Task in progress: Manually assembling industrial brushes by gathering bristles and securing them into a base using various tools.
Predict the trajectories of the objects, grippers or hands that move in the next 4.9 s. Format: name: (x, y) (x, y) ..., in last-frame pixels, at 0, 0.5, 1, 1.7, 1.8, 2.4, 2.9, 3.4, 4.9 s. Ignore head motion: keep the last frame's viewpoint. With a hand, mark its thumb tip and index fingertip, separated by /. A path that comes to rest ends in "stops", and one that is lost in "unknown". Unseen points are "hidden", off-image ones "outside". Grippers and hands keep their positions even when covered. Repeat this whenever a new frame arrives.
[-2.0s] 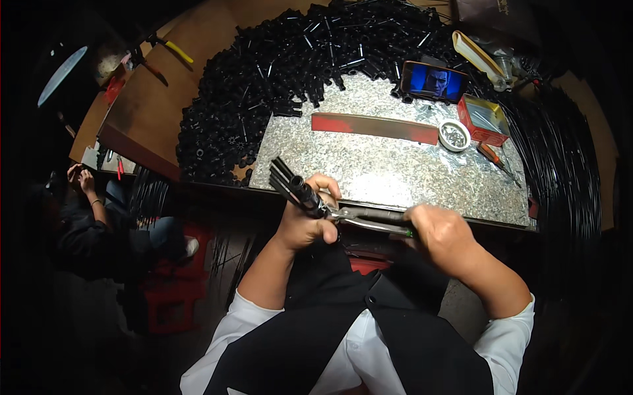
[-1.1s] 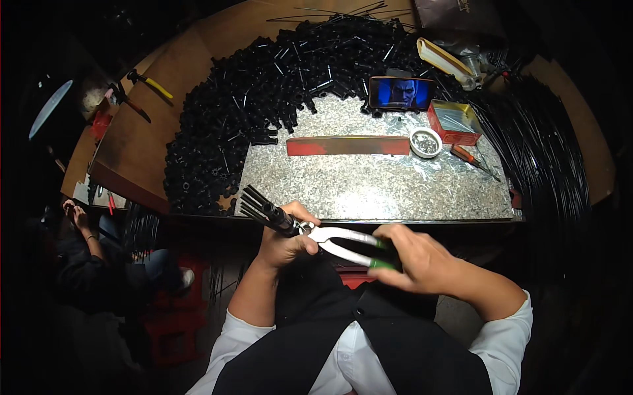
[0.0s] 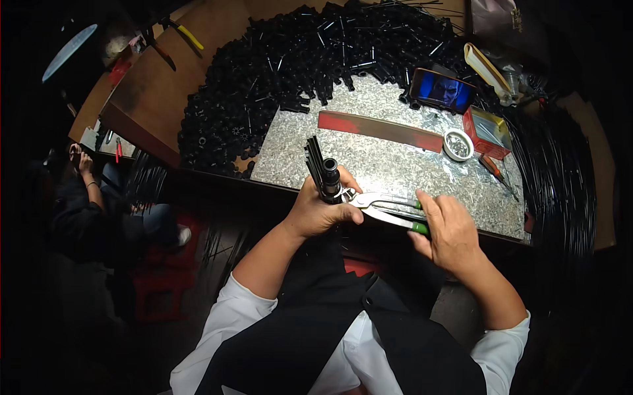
green-handled pincers: (386, 208) (387, 213) (385, 215) (389, 220) (380, 218) (411, 195) (410, 203) (392, 247) (411, 221)
bundle of thin black rods with hub: (324, 174) (329, 177) (317, 168) (331, 178) (324, 173) (314, 164) (334, 167) (329, 209) (356, 184)
left hand: (363, 228)/(354, 197) (357, 238)/(350, 199) (350, 226)/(346, 179) (371, 226)/(343, 190) (353, 218)/(338, 186) (336, 208)/(338, 192) (370, 218)/(350, 192) (349, 259)/(362, 209) (380, 239)/(387, 198)
right hand: (411, 240)/(417, 208) (417, 235)/(426, 219) (423, 240)/(428, 221) (421, 237)/(428, 218) (405, 244)/(416, 224) (447, 201)/(461, 194) (449, 205)/(465, 206) (421, 285)/(435, 272) (437, 252)/(433, 211)

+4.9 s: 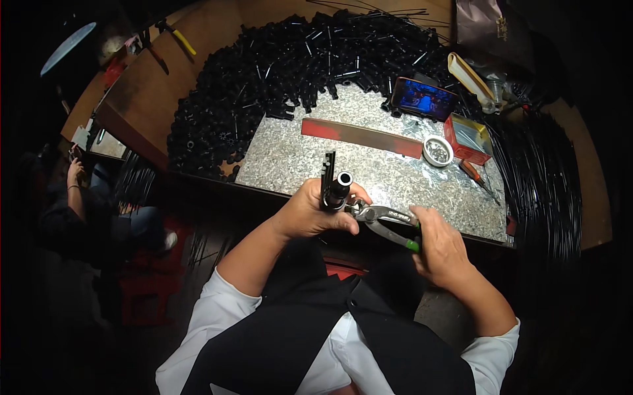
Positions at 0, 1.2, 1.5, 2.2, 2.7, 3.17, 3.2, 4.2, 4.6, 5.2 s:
green-handled pincers: (390, 224) (403, 204) (437, 143) (411, 139) (414, 134) (397, 133) (395, 138) (338, 191) (380, 188) (378, 198)
bundle of thin black rods with hub: (334, 187) (316, 184) (319, 206) (311, 212) (312, 210) (316, 208) (318, 209) (318, 214) (311, 197) (309, 199)
left hand: (357, 239)/(365, 201) (344, 226)/(344, 195) (345, 257)/(345, 203) (346, 259)/(344, 206) (347, 257)/(343, 205) (351, 252)/(349, 197) (352, 253)/(351, 196) (353, 240)/(337, 182) (345, 235)/(342, 179) (341, 241)/(332, 173)
right hand: (416, 254)/(411, 214) (420, 212)/(423, 205) (461, 160)/(460, 153) (438, 153)/(438, 147) (439, 152)/(441, 144) (414, 152)/(415, 148) (404, 155)/(408, 152) (364, 190)/(362, 180) (341, 209)/(341, 207) (334, 215)/(335, 212)

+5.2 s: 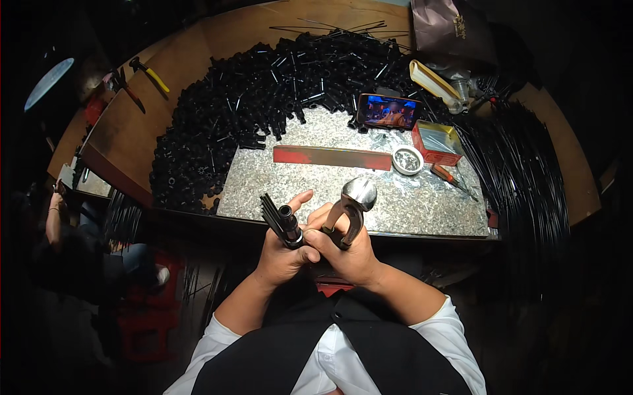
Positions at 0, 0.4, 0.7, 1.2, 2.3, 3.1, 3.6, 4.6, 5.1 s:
green-handled pincers: (349, 214) (349, 217) (345, 219) (309, 238) (313, 238) (322, 243) (316, 245) (399, 199) (399, 199)
bundle of thin black rods with hub: (284, 223) (284, 222) (280, 221) (272, 221) (267, 220) (271, 222) (271, 220) (306, 248) (354, 227)
left hand: (316, 259)/(304, 196) (317, 256)/(302, 195) (312, 256)/(302, 195) (320, 258)/(306, 199) (297, 260)/(312, 227) (306, 263)/(312, 232) (314, 243)/(310, 231) (192, 190)/(212, 213) (314, 253)/(322, 239)
right hand: (309, 236)/(310, 233) (312, 235)/(311, 233) (310, 237)/(310, 233) (309, 241)/(307, 234) (362, 234)/(335, 212) (376, 252)/(346, 222) (366, 254)/(336, 226) (338, 287)/(343, 228) (335, 246)/(348, 241)

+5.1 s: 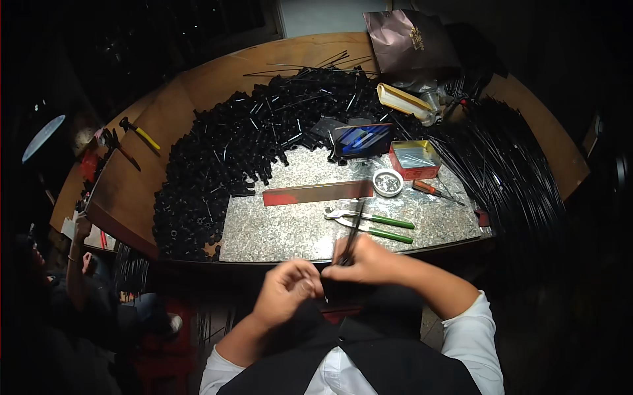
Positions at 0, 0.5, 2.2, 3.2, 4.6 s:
bundle of thin black rods with hub: (344, 255) (299, 261) (294, 239) (320, 224) (317, 224)
left hand: (308, 283)/(316, 270) (269, 233)/(266, 230) (276, 222)/(274, 224) (208, 227)/(206, 220) (278, 189)/(282, 171)
right hand: (329, 275)/(341, 268) (313, 303)/(316, 288) (291, 247)/(296, 243) (318, 207)/(319, 206) (313, 211)/(307, 203)

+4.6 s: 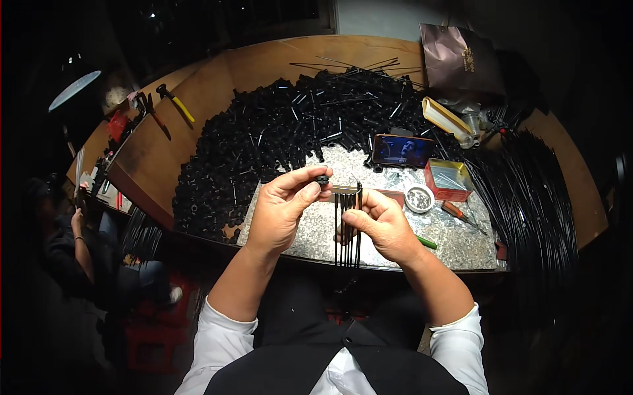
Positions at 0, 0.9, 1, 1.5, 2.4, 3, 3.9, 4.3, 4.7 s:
bundle of thin black rods with hub: (347, 227) (346, 227) (347, 226) (347, 227) (340, 234) (339, 234) (332, 237) (333, 238) (328, 243)
round black plastic cap: (322, 181) (333, 189) (333, 189) (330, 186) (337, 191) (339, 193) (332, 204) (333, 202) (327, 218)
left hand: (316, 185)/(323, 168) (329, 200)/(335, 178) (329, 201)/(335, 178) (327, 199)/(332, 174) (337, 205)/(342, 179) (334, 206)/(343, 182) (324, 214)/(327, 196) (324, 213)/(327, 196) (314, 225)/(317, 212)
right hand: (347, 214)/(341, 205) (346, 213)/(338, 203) (346, 213)/(338, 203) (346, 212)/(337, 202) (337, 215)/(340, 216) (337, 217)/(338, 218) (336, 227)/(325, 223) (337, 229)/(325, 221) (324, 242)/(326, 241)

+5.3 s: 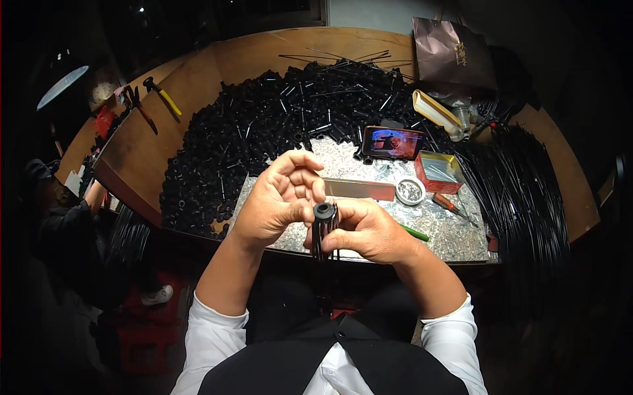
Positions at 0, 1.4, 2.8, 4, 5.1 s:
green-handled pincers: (411, 232) (411, 232) (378, 210) (364, 242) (361, 251)
bundle of thin black rods with hub: (324, 235) (304, 229) (301, 242) (319, 246) (316, 251)
round black plastic cap: (323, 210) (288, 193) (294, 225) (316, 242) (312, 246)
left hand: (312, 207)/(320, 165) (301, 204)/(300, 190) (311, 222)/(306, 224) (351, 254)/(330, 231) (349, 260)/(333, 245)
right hand: (321, 244)/(310, 230) (308, 219)/(311, 219) (393, 233)/(403, 231) (397, 241)/(402, 229) (391, 254)/(408, 251)

